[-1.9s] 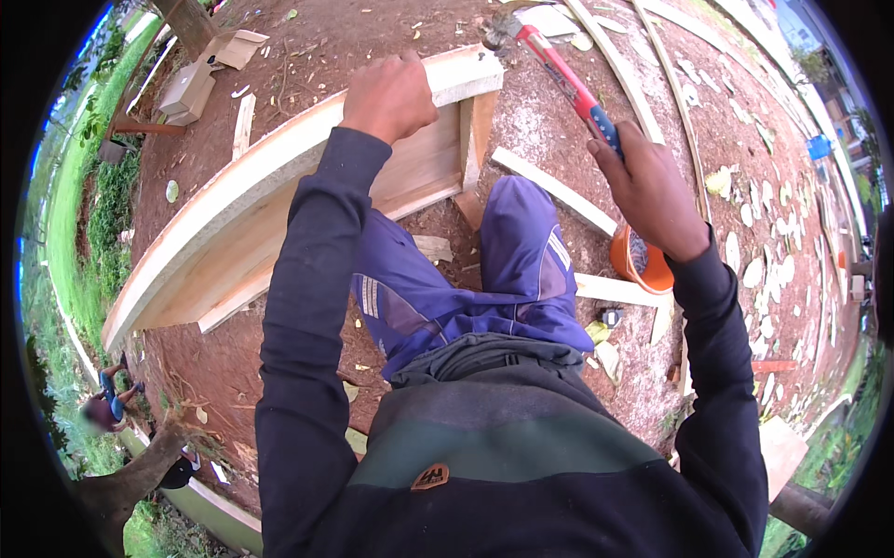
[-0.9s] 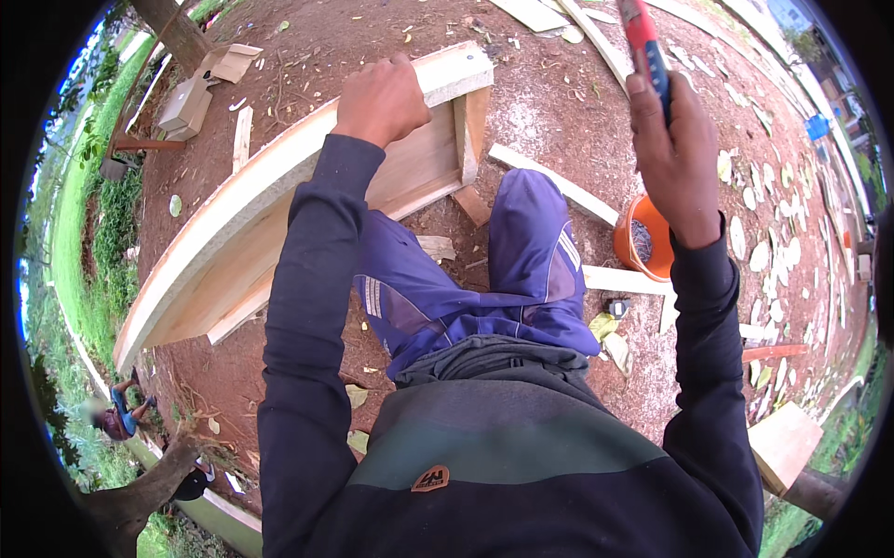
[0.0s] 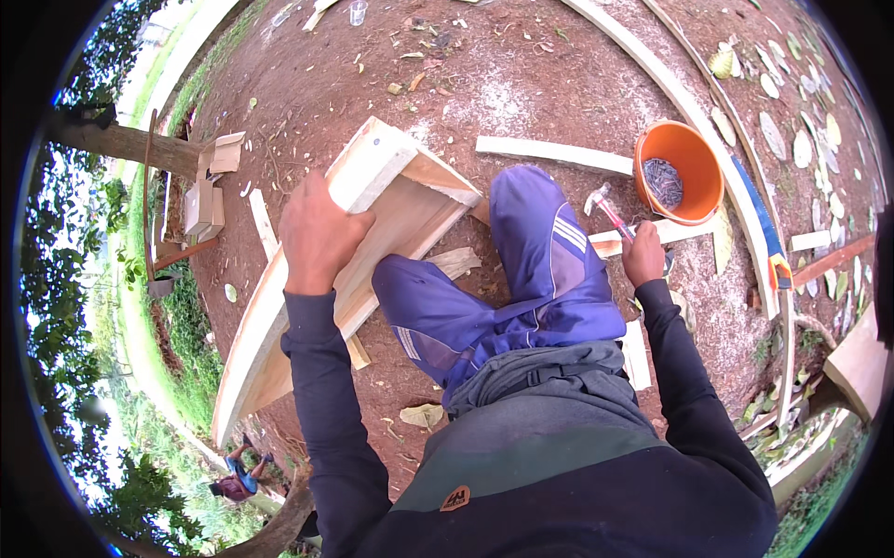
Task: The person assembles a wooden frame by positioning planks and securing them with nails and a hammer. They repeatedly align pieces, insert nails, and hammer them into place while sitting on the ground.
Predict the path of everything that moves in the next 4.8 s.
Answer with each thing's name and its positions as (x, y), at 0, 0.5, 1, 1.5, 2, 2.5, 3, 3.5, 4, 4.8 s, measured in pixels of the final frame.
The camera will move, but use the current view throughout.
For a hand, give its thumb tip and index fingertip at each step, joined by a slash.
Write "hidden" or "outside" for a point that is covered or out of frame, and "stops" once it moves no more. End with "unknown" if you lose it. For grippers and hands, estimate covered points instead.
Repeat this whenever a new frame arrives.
claw hammer with red and blue handle: (616, 220) (625, 227) (625, 227) (625, 227) (622, 228) (489, 114) (700, 87) (463, 139) (617, 106) (579, 182)
wooden frame with plywood panel: (342, 272) (367, 231) (363, 220) (370, 209) (371, 210) (359, 216) (355, 217) (356, 230) stops
left hand: (357, 212)/(327, 194) (339, 219)/(310, 194) (338, 226)/(306, 198) (332, 222)/(303, 191) (352, 192)/(311, 143) (369, 170)/(323, 162) (362, 166)/(318, 151) (360, 176)/(313, 161) (362, 173)/(315, 156) (362, 177)/(309, 141)
right hand: (626, 231)/(639, 228) (450, 203)/(464, 154) (390, 198)/(385, 136) (393, 196)/(383, 138) (624, 245)/(630, 234) (506, 159)/(491, 179) (700, 63)/(687, 68) (470, 176)/(471, 194) (624, 86)/(610, 95) (584, 214)/(591, 211)

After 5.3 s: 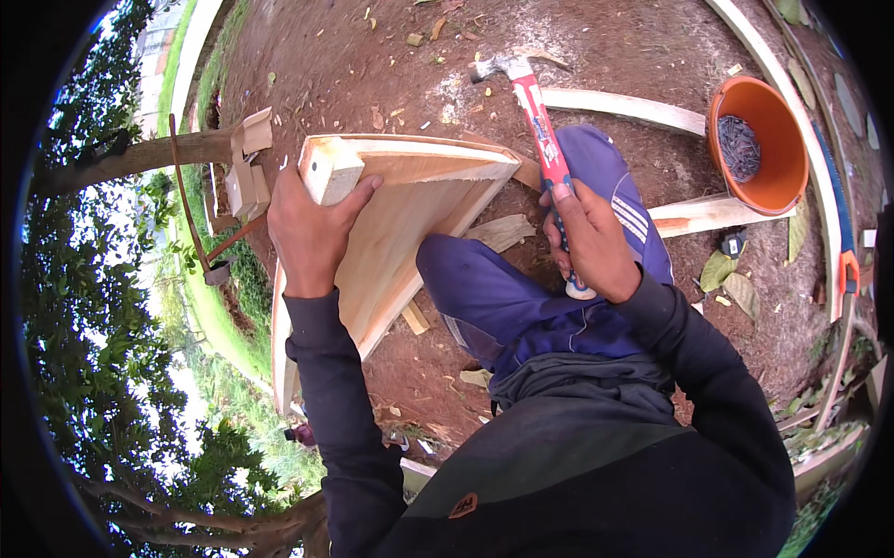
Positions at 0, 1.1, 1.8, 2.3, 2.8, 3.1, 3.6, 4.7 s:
claw hammer with red and blue handle: (548, 146) (548, 134) (662, 177) stops
wooden frame with plywood panel: (380, 244) (377, 240) (364, 271) (327, 321) (332, 331) (327, 324) (349, 323) (337, 330)
left hand: (369, 181)/(310, 166) (362, 176)/(301, 151) (362, 200)/(304, 190) (282, 324)/(218, 305) (296, 317)/(229, 301) (275, 305)/(225, 287) (310, 328)/(246, 312) (283, 366)/(212, 351)
right hand: (554, 187)/(547, 215) (562, 168)/(554, 189) (608, 178)/(620, 151) (488, 203)/(470, 132) (485, 202)/(468, 158) (491, 205)/(482, 168) (501, 199)/(488, 141) (487, 215)/(503, 174)

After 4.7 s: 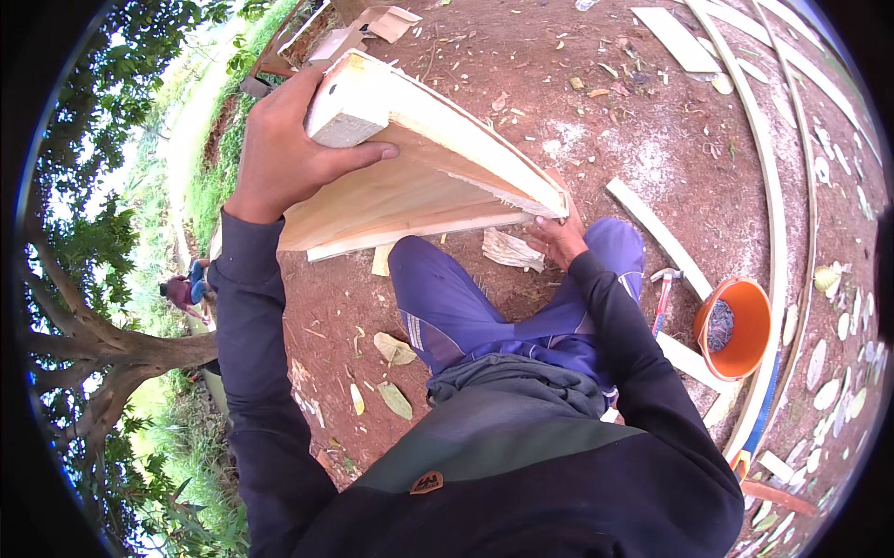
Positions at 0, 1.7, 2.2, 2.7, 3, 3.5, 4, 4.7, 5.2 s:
wooden frame with plywood panel: (377, 188) hidden (721, 95) (727, 143) (686, 137) (668, 151) (673, 188) (720, 180) (730, 184)

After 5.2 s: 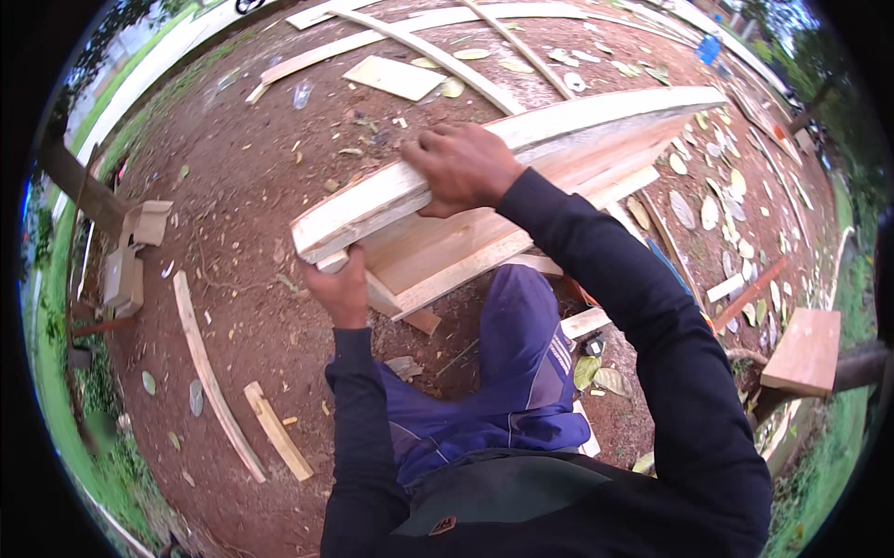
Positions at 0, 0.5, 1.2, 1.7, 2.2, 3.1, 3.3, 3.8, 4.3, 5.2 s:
wooden frame with plywood panel: (531, 188) (476, 216) (480, 222) (460, 256) (455, 259) (461, 258) (445, 253) (450, 252) (493, 210) (500, 217)
long steel nail: hidden hidden hidden hidden hidden hidden hidden (288, 362) (282, 224) (285, 221)
left hand: (352, 239)/(310, 226) (369, 238)/(335, 225) (380, 224)/(344, 213) (378, 221)/(346, 216) (335, 354)/(319, 350) (397, 422)/(395, 423) (395, 423)/(393, 425) (302, 363)/(297, 359) (282, 228)/(289, 217) (296, 226)/(300, 223)
right hand: (419, 207)/(420, 158) (449, 196)/(426, 148) (456, 184)/(431, 140) (358, 244)/(323, 182) (371, 203)/(345, 153) (376, 188)/(353, 139) (365, 207)/(344, 155) (341, 247)/(328, 185) (343, 264)/(321, 183) (459, 291)/(463, 267)

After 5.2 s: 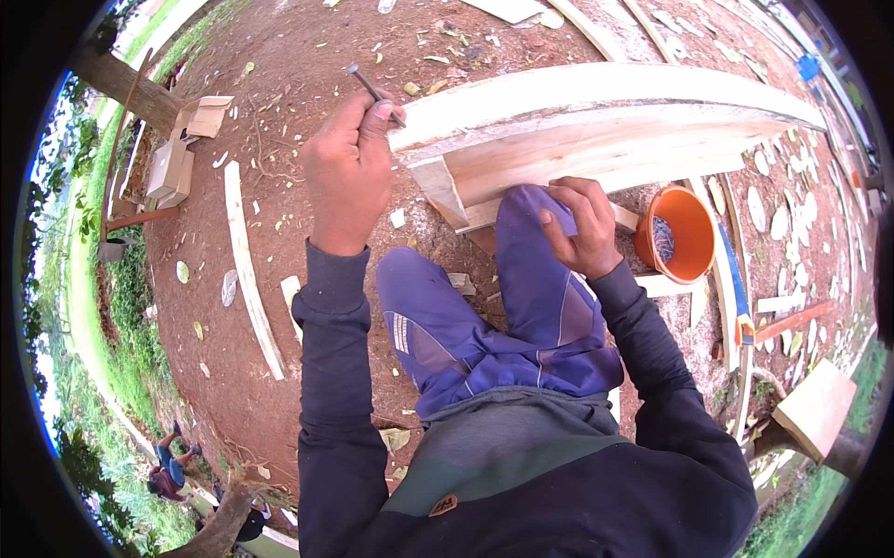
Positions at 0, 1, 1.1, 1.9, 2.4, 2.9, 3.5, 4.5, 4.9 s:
claw hammer with red and blue handle: hidden (654, 240) (697, 198) (554, 83) (544, 61) outside hidden hidden (546, 62)
long steel nail: (376, 95) (381, 93) (382, 92) (376, 91) (391, 86) (391, 90) (393, 94) stops
left hand: (388, 101)/(392, 101) (394, 103)/(398, 102) (395, 103)/(399, 103) (394, 93)/(399, 102) (407, 95)/(408, 96) (408, 98)/(409, 100) (408, 100)/(407, 104) (409, 103)/(409, 107) (425, 134)/(387, 90)
right hand: (544, 215)/(556, 190) (659, 307)/(652, 293) (684, 288)/(672, 259) (635, 178)/(655, 175) (635, 165)/(655, 164) (715, 66)/(718, 101) outside/(732, 22) (745, 3)/(743, 57) (632, 158)/(669, 167)

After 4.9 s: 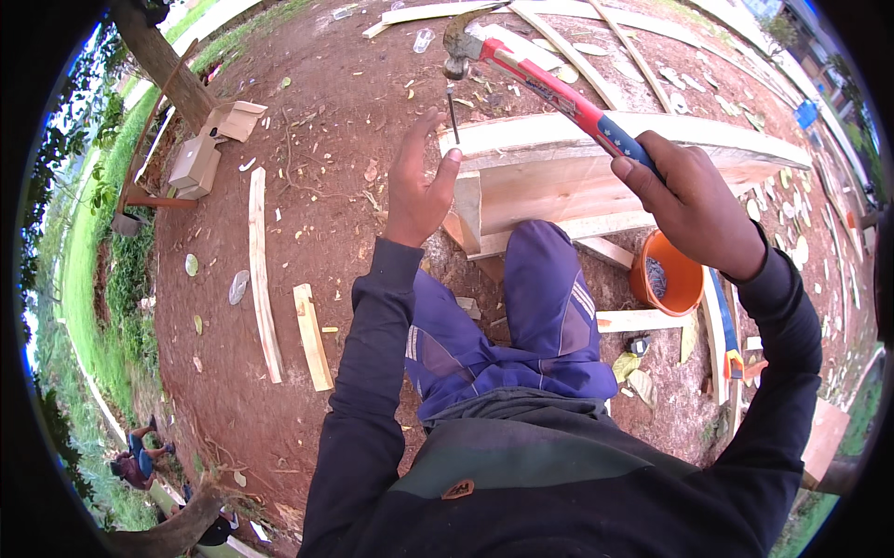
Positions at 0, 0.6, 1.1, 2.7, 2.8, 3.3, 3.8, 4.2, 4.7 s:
claw hammer with red and blue handle: (566, 102) (594, 148) (600, 146) outside hidden hidden hidden hidden hidden
left hand: (466, 154)/(439, 115) (500, 184)/(462, 151) (503, 181)/(471, 157) (490, 173)/(467, 155) stops
right hand: (620, 170)/(648, 179) (625, 201)/(637, 217) (626, 202)/(638, 220) (696, 52)/(706, 93) outside/(730, 11) unknown

